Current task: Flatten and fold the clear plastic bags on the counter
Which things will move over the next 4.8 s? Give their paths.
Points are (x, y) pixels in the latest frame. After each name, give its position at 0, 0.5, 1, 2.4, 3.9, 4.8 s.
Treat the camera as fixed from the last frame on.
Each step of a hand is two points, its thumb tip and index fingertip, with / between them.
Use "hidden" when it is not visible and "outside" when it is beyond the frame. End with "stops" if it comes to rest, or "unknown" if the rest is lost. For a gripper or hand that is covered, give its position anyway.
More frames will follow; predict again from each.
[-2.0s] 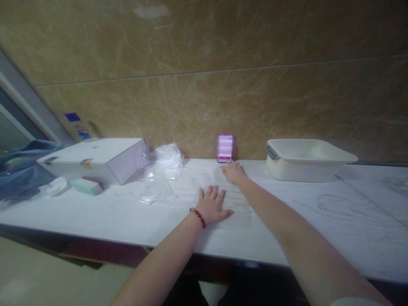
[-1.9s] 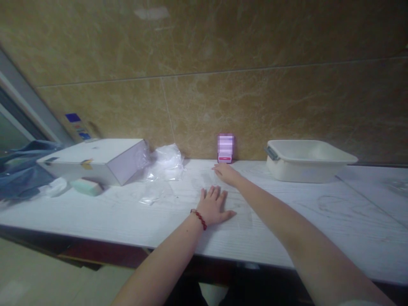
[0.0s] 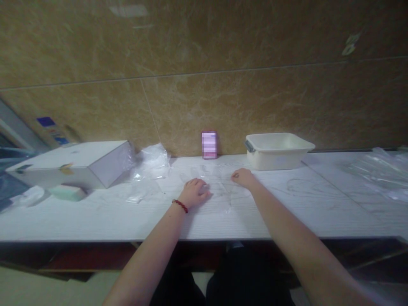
left hand: (209, 193)/(207, 185) (219, 203)/(220, 189) (222, 206)/(221, 191) (216, 174)/(218, 176) (209, 188)/(211, 182) (206, 198)/(211, 195)
right hand: (232, 178)/(233, 178) (234, 177)/(235, 175) (236, 174)/(234, 175) (217, 177)/(218, 180) (227, 190)/(221, 185) (230, 196)/(222, 184)

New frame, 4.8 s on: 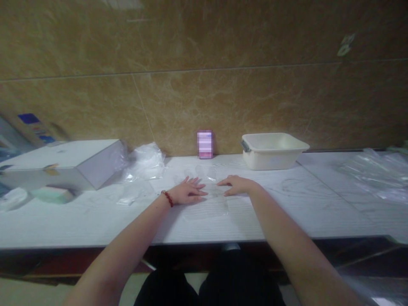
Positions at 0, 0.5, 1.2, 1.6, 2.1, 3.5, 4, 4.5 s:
left hand: (201, 200)/(205, 196) (176, 177)/(171, 174) (176, 175)/(176, 176) (179, 171)/(175, 172) (182, 189)/(179, 186) (185, 189)/(186, 182) stops
right hand: (225, 197)/(217, 185) (222, 182)/(219, 179) (185, 176)/(182, 171) (182, 177)/(176, 174) (194, 180)/(190, 181) (205, 180)/(199, 183) (199, 182)/(198, 181) (199, 178)/(198, 179)

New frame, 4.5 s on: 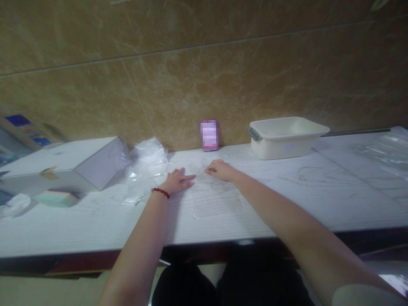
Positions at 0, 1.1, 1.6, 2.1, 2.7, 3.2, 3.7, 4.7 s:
clear plastic bag: (213, 188) (212, 187) (214, 185) (214, 185) (214, 182) (209, 183) (214, 219) (214, 193)
left hand: (192, 183)/(193, 176) (192, 181)/(192, 174) (193, 178)/(195, 172) (204, 206)/(205, 191) (197, 193)/(198, 192) (194, 198)/(199, 193) (195, 223)/(201, 216) (196, 182)/(195, 186)
right hand: (206, 172)/(205, 173) (220, 176)/(218, 176) (237, 201)/(236, 203) (235, 192)/(230, 192) (235, 198)/(225, 178) (227, 188)/(217, 188) (232, 212)/(223, 210) (227, 181)/(229, 181)

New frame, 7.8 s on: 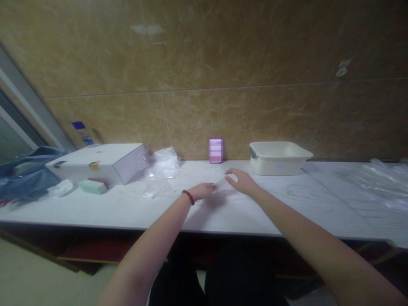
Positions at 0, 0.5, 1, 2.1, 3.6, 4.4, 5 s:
clear plastic bag: (220, 184) (211, 175) (211, 184) (215, 181) (209, 177) stops
left hand: (217, 188)/(221, 188) (206, 170)/(213, 170) (206, 178)/(210, 170) (201, 171)/(207, 171) (194, 169)/(194, 170) stops
right hand: (226, 178)/(225, 175) (220, 171)/(216, 176) (220, 179)/(217, 178) (226, 177)/(227, 176) (219, 177)/(220, 181) stops

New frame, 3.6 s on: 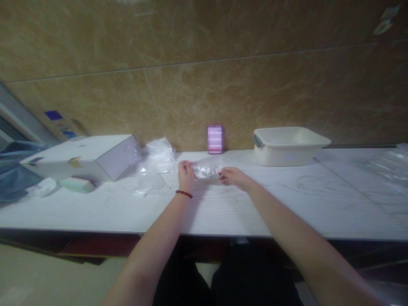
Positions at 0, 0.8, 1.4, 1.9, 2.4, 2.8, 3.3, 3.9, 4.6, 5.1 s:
clear plastic bag: (208, 171) (208, 171) (210, 171) (210, 171) (214, 176) (213, 175) (216, 173) (215, 174) (219, 176) (236, 199)
left hand: (189, 163)/(189, 163) (190, 164)/(191, 164) (191, 164)/(193, 165) (192, 164)/(193, 165) (200, 166)/(200, 167) (199, 165)/(202, 169) (206, 172)/(205, 166) (202, 165)/(203, 161) (203, 178)/(207, 174) (241, 214)/(245, 205)
right hand: (219, 172)/(220, 175) (219, 172)/(221, 174) (219, 171)/(220, 172) (221, 170)/(223, 167) (221, 165)/(218, 168) (222, 166)/(222, 168) (224, 164)/(224, 168) (224, 165)/(225, 167) (228, 158)/(229, 164) (223, 172)/(227, 176)

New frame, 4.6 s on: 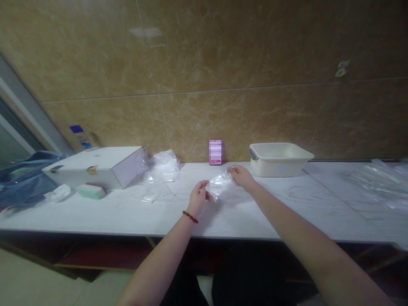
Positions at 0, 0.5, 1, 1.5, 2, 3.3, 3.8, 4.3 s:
clear plastic bag: (219, 184) (234, 202) (225, 193) (228, 187) (229, 186) hidden hidden (267, 157)
left hand: (206, 186)/(209, 182) (237, 212)/(241, 206) (231, 214)/(233, 190) (224, 203)/(224, 185) (226, 198)/(226, 184) (213, 214)/(215, 203) stops
right hand: (227, 169)/(228, 174) (223, 179)/(226, 183) (232, 187)/(230, 190) (231, 177)/(230, 178) (234, 183)/(230, 181) unknown

